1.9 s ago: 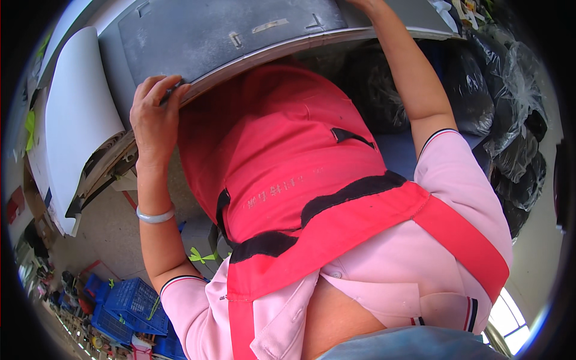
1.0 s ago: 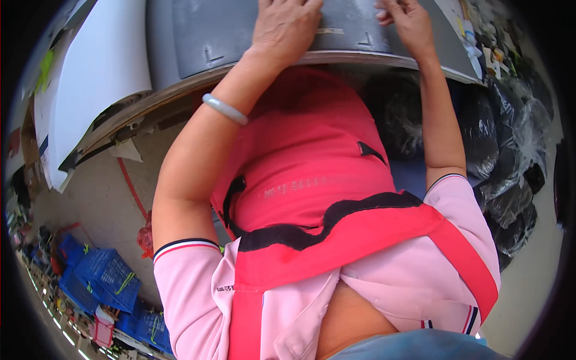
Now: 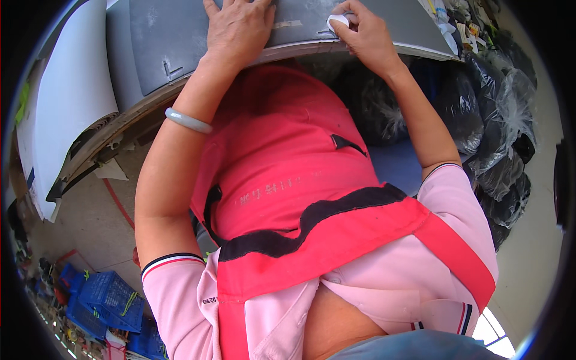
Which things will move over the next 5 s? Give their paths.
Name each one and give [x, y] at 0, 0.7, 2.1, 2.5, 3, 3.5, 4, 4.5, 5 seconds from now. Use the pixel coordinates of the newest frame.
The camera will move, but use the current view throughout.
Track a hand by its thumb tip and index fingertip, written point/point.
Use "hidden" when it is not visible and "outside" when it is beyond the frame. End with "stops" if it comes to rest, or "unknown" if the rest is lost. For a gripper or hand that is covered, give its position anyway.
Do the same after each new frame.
white tailor's chalk: [337, 22] outside outside outside outside [192, 61] [168, 72] outside outside
left hand: [272, 8]/outside [269, 16]/outside [280, 13]/outside [281, 12]/outside [284, 12]/outside [288, 12]/outside [286, 7]/outside [274, 9]/outside [268, 7]/outside
right hand: [334, 20]/[338, 17] outside outside outside outside [175, 66]/[183, 59] [172, 64]/[176, 37] outside outside

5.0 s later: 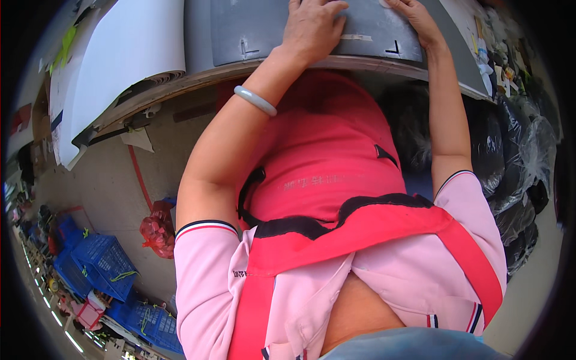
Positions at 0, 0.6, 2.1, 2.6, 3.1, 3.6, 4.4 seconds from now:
grey slotted template board: [324, 22] [317, 11] [315, 16] [313, 18] [313, 18] [314, 20] [442, 43]
grey fabric sheet with white backing: [351, 57] [336, 39] [336, 43] [335, 44] [335, 44] [335, 45] [311, 29]
left hand: [346, 20]/[345, 8] [314, 56]/[319, 38] [318, 52]/[316, 42] [318, 54]/[316, 44] [317, 52]/[315, 42] [315, 54]/[314, 44] [399, 54]/[399, 52]
right hand: outside/[388, 1] outside outside outside outside outside [453, 2]/outside

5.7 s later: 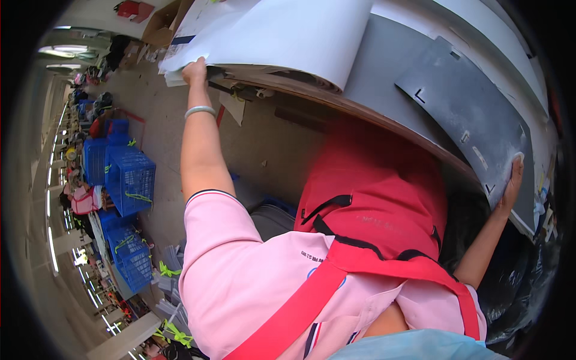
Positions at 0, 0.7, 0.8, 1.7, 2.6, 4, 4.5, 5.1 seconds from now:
grey slotted template board: [470, 112] [461, 90] [462, 91] [460, 93] [460, 86] [437, 108] [435, 115] [431, 116]
grey fabric sheet with white backing: [284, 36] [299, 28] stops
left hand: [201, 55]/[196, 65] [415, 69]/[419, 65] [419, 76]/[423, 73] [424, 95]/[427, 96] [422, 103]/[422, 103] [402, 114]/[397, 105] [405, 124]/[401, 113] [401, 124]/[399, 114]
right hand: [518, 158]/[514, 151] [519, 125]/[516, 127] [518, 126]/[515, 128] [513, 126]/[517, 126] [511, 119]/[509, 123] [505, 126]/[504, 135] stops

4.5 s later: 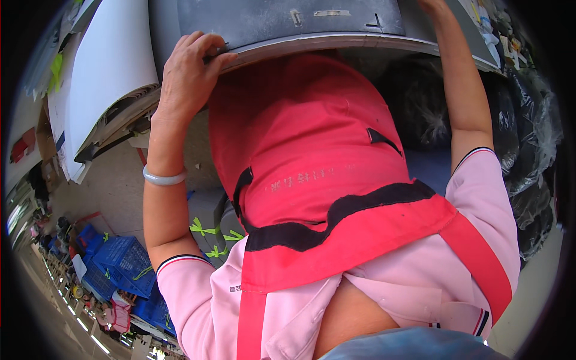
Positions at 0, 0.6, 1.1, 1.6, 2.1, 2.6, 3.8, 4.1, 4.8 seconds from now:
grey slotted template board: [288, 13] [285, 16] [281, 7] [304, 10] [281, 2] stops
white tailor's chalk: hidden hidden hidden hidden outside [369, 20] outside outside outside
left hand: [229, 52]/[219, 46] [227, 55]/[219, 49] [224, 56]/[216, 51] outside/[296, 4] outside outside outside stops
right hand: outside outside outside outside outside [378, 23]/[379, 20] outside outside outside

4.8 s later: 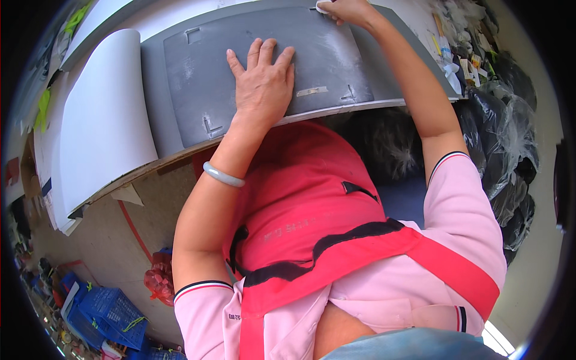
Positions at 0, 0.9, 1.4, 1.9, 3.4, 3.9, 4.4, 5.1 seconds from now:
grey slotted template board: [265, 67] [265, 67] [265, 67] [265, 67] [278, 61] [272, 40] [271, 43] [269, 45]
white tailor's chalk: [322, 6] [199, 25] [205, 32] [220, 115] [355, 35] hidden hidden hidden
grey fabric sheet with white backing: [373, 67] [373, 67] [373, 67] [373, 67] [373, 67] [312, 81] stops
left hand: [290, 65]/[290, 49] [298, 64]/[296, 46] [301, 62]/[296, 44] [306, 66]/[298, 41] [291, 59]/[287, 48] [307, 101]/[303, 84] [302, 105]/[298, 91] [296, 99]/[300, 85]
right hand: [321, 5]/[322, 5] [196, 19]/[205, 17] [205, 28]/[207, 30] [213, 96]/[214, 76] [349, 25]/[351, 28] [356, 12]/[351, 12] [354, 18]/[346, 15] [352, 19]/[347, 19]

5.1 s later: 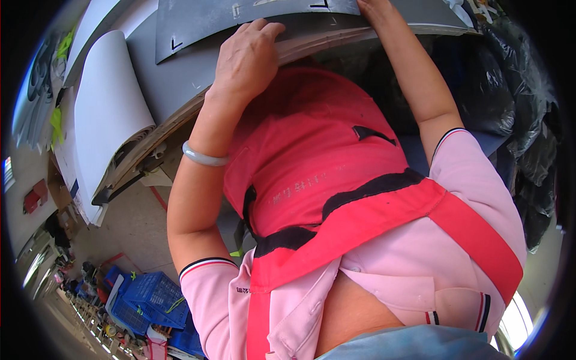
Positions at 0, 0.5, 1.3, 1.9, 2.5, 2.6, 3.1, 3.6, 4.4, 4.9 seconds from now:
grey slotted template board: [252, 7] [251, 8] [210, 3] [239, 6] hidden hidden hidden [254, 16] [253, 19] [257, 15]
grey fabric sheet with white backing: [295, 27] [294, 25] [250, 36] [251, 47] [245, 51] [245, 52] [247, 52] [247, 53] [248, 56] [251, 52]
left hand: [277, 43]/[279, 29] [279, 51]/[275, 35] [347, 26]/[342, 8] [344, 25]/[333, 12] [348, 17]/[344, 7] [346, 19]/[340, 9] [343, 28]/[330, 13] [341, 24]/[325, 8] [346, 25]/[333, 11] [353, 26]/[342, 13]

